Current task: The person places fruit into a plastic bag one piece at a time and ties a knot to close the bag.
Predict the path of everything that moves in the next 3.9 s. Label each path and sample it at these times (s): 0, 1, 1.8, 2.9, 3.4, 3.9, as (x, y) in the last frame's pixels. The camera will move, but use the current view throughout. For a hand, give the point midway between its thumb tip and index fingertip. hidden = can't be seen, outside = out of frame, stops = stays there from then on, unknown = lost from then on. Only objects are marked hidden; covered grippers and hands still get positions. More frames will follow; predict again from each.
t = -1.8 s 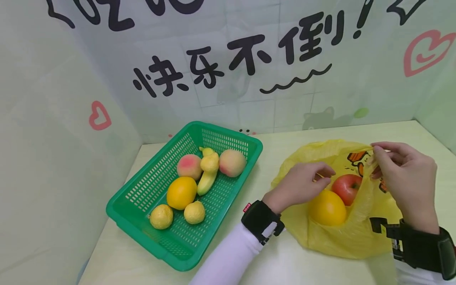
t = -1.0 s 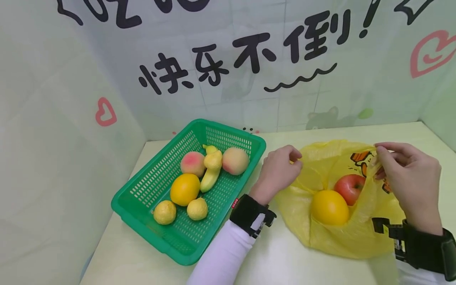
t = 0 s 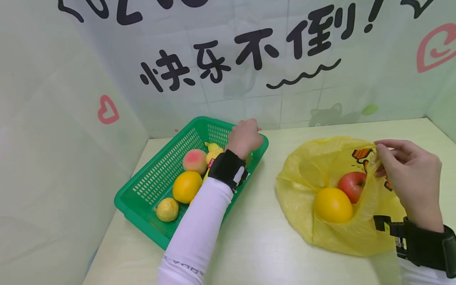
pale peach: (238, 159) (238, 159) (244, 161) (241, 155) (246, 146) (272, 139)
left hand: (250, 139) (245, 156) (240, 161) (241, 150) (245, 140) (270, 136)

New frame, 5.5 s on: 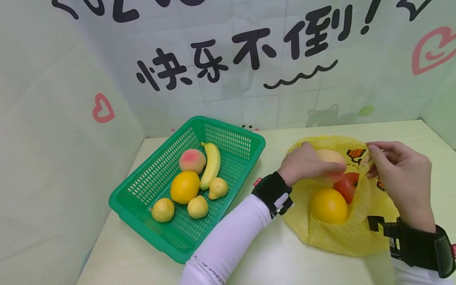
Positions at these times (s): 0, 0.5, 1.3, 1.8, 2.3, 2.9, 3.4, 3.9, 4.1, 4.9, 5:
left hand: (323, 162) (315, 157) (316, 162) (322, 165) (315, 167) (286, 147) (239, 129) (211, 141) (198, 148) (195, 181) (195, 182)

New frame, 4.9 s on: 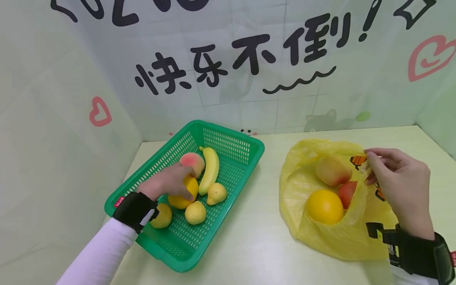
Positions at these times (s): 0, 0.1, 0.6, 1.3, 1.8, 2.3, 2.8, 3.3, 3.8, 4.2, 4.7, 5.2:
oval orange citrus fruit: (183, 192) (183, 192) (184, 196) (186, 197) (185, 188) (201, 177) (236, 167) (274, 165) (304, 164) (316, 164) (327, 171) (331, 172)
left hand: (193, 185) (193, 187) (185, 195) (187, 195) (185, 187) (202, 176) (235, 166) (270, 165) (296, 165) (308, 164) (317, 172) (322, 172)

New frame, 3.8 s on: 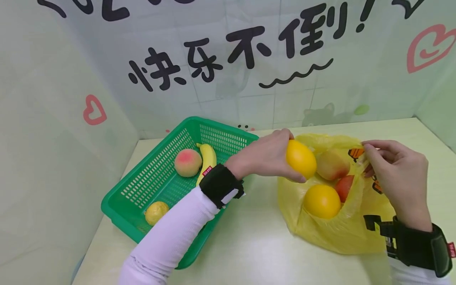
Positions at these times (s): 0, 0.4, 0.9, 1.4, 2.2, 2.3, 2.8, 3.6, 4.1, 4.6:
oval orange citrus fruit: (300, 160) (313, 159) (323, 166) (329, 167) (324, 170) (324, 170) (322, 173) (314, 172) stops
left hand: (293, 161) (305, 159) (314, 167) (319, 167) (315, 169) (315, 170) (315, 173) (304, 157) (289, 134) (244, 121)

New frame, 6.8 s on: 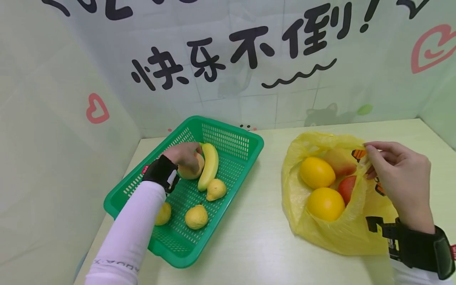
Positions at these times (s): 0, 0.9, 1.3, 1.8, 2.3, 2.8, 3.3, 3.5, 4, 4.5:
pink-blushed peach: (192, 165) (214, 141) (246, 140) (288, 146) (320, 158) (337, 165) (345, 164) (347, 165) (347, 171) (346, 178)
left hand: (197, 161) (215, 136) (247, 134) (284, 141) (315, 155) (331, 162) (343, 163) (345, 163) (343, 167) (342, 175)

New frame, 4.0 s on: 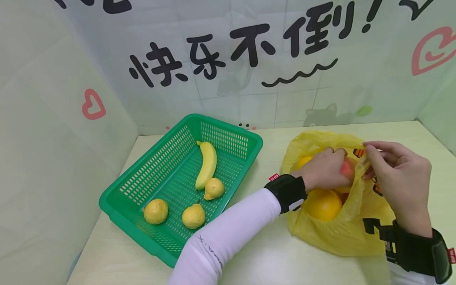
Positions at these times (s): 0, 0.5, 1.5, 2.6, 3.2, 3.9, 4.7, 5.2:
pink-blushed peach: (346, 172) (345, 179) (346, 184) (339, 185) stops
left hand: (342, 167) (341, 176) (340, 181) (328, 165) (281, 135) (215, 138) (211, 167) (210, 167)

